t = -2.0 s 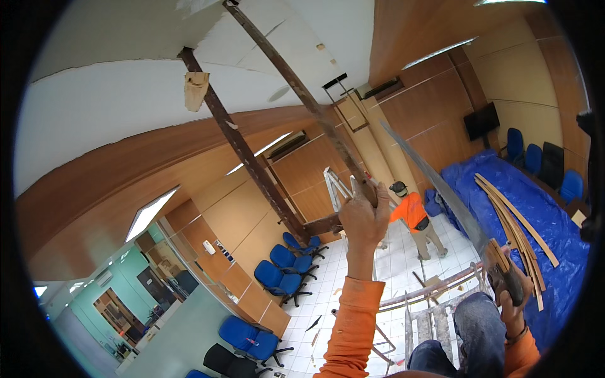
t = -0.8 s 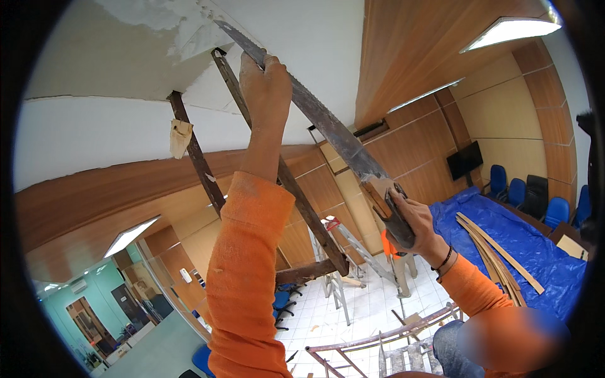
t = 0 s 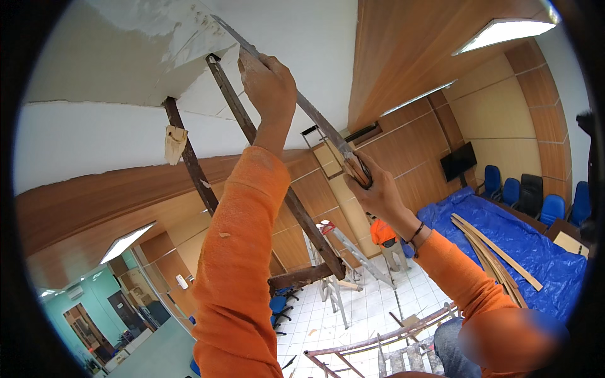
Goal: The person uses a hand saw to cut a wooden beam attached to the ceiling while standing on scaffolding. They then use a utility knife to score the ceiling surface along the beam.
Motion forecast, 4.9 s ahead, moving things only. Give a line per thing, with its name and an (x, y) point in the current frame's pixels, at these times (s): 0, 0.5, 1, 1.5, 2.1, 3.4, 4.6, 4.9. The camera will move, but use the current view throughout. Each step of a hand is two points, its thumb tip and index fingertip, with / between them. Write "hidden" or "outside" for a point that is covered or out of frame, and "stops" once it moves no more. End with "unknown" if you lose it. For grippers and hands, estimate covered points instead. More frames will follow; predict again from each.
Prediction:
hand saw with wooden handle: (312, 112) (300, 111) (301, 111) (301, 116) (291, 122) (283, 129) (279, 112) (278, 113)
left hand: (266, 54)/(252, 45) (260, 55)/(248, 47) (262, 55)/(243, 46) (260, 60)/(245, 54) (244, 67)/(228, 63) (232, 72)/(225, 68) (233, 59)/(218, 62) (233, 62)/(216, 67)
right hand: (351, 179)/(358, 155) (336, 174)/(344, 149) (333, 173)/(341, 149) (333, 177)/(341, 152) (329, 181)/(336, 158) (314, 196)/(326, 165) (321, 174)/(328, 149) (318, 173)/(324, 148)

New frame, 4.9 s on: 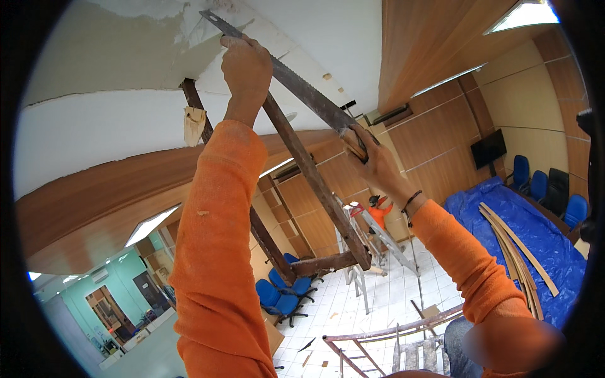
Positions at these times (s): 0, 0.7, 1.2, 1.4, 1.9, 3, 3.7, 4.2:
hand saw with wooden handle: (302, 90) (303, 88) (303, 86) (302, 87) (334, 110) (356, 138) (329, 99) (307, 89)
left hand: (251, 39)/(234, 45) (258, 43)/(234, 43) (259, 35)/(233, 41) (256, 36)/(228, 37) (233, 28)/(220, 31) (313, 79)/(301, 73) (271, 39)/(248, 56) (248, 26)/(249, 50)
right hand: (347, 154)/(353, 127) (346, 148)/(352, 122) (343, 143)/(349, 120) (341, 141)/(346, 118) (340, 136)/(345, 113) (380, 193)/(388, 175) (375, 179)/(382, 156) (356, 160)/(362, 135)

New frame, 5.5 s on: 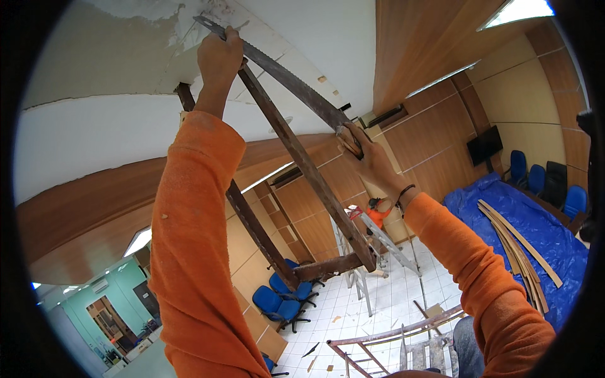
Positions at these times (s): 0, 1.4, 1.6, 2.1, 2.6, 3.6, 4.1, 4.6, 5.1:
hand saw with wooden handle: (294, 84) (288, 93) (287, 95) (288, 92) (288, 96) (304, 114) (308, 124) (310, 125) (306, 118)
left hand: (232, 27)/(234, 48) (236, 39)/(221, 54) (233, 39)/(220, 53) (233, 39)/(216, 50) (236, 42)/(219, 57) (268, 95)/(246, 85) (315, 156)/(311, 166) (314, 159)/(328, 174) (307, 161)/(319, 171)
right hand: (343, 149)/(348, 124) (336, 151)/(342, 126) (332, 152)/(339, 126) (335, 148)/(339, 123) (335, 156)/(340, 132) (340, 176)/(346, 157) (359, 214)/(355, 170) (356, 207)/(357, 169) (351, 214)/(353, 170)

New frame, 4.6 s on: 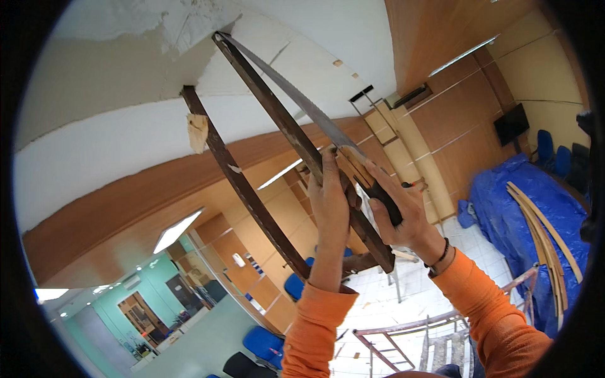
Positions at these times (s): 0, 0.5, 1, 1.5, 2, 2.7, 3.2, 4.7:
hand saw with wooden handle: (317, 116) (312, 109) (323, 113) (329, 110) (320, 107) (290, 98) (287, 93) (269, 98)
left hand: (325, 152)/(343, 166) (317, 156)/(333, 164) (318, 156)/(331, 173) (323, 153)/(334, 179) (326, 151)/(340, 169) (332, 152)/(347, 157) (402, 256)/(386, 248) (382, 254)/(377, 250)
right hand: (373, 203)/(371, 162) (367, 210)/(368, 162) (371, 207)/(371, 165) (371, 189)/(361, 154) (366, 177)/(357, 145) (344, 164)/(334, 125) (354, 161)/(338, 117) (320, 155)/(303, 112)

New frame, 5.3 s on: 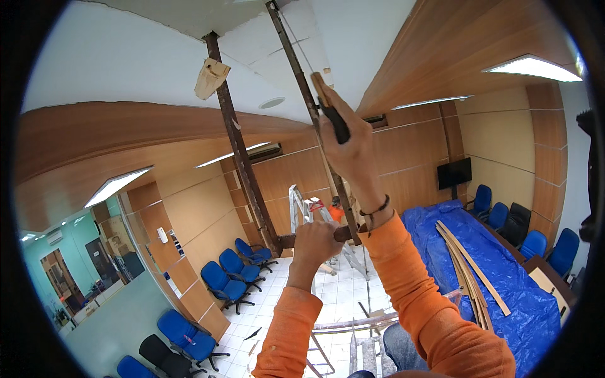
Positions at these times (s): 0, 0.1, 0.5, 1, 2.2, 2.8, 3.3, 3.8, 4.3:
hand saw with wooden handle: (309, 64) (318, 81) (310, 61) (312, 65) (322, 90) (316, 97) (307, 61) (317, 77) (324, 96)
right hand: (329, 123)/(331, 90) (338, 138)/(340, 104) (328, 113)/(330, 85) (332, 119)/(333, 91) (346, 130)/(346, 103) (345, 149)/(343, 122) (328, 109)/(326, 87) (336, 125)/(335, 101) (339, 128)/(338, 102)

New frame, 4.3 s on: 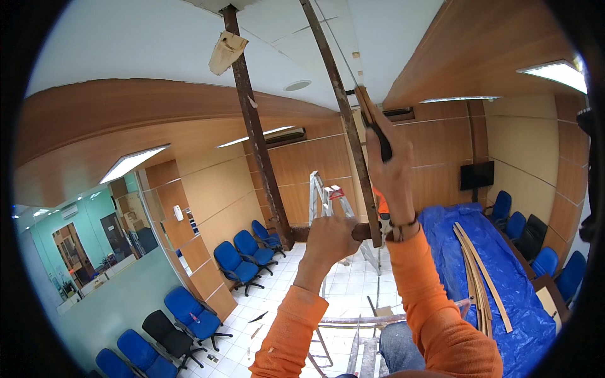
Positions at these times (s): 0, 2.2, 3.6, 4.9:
hand saw with wooden handle: (353, 76) hidden (369, 125) (371, 87)
left hand: (355, 238)/(352, 230) (344, 239)/(334, 226) (358, 230)/(355, 222) (344, 236)/(336, 233)
right hand: (369, 112)/(369, 84) (351, 149)/(355, 134) (342, 130)/(352, 92) (358, 173)/(356, 106)

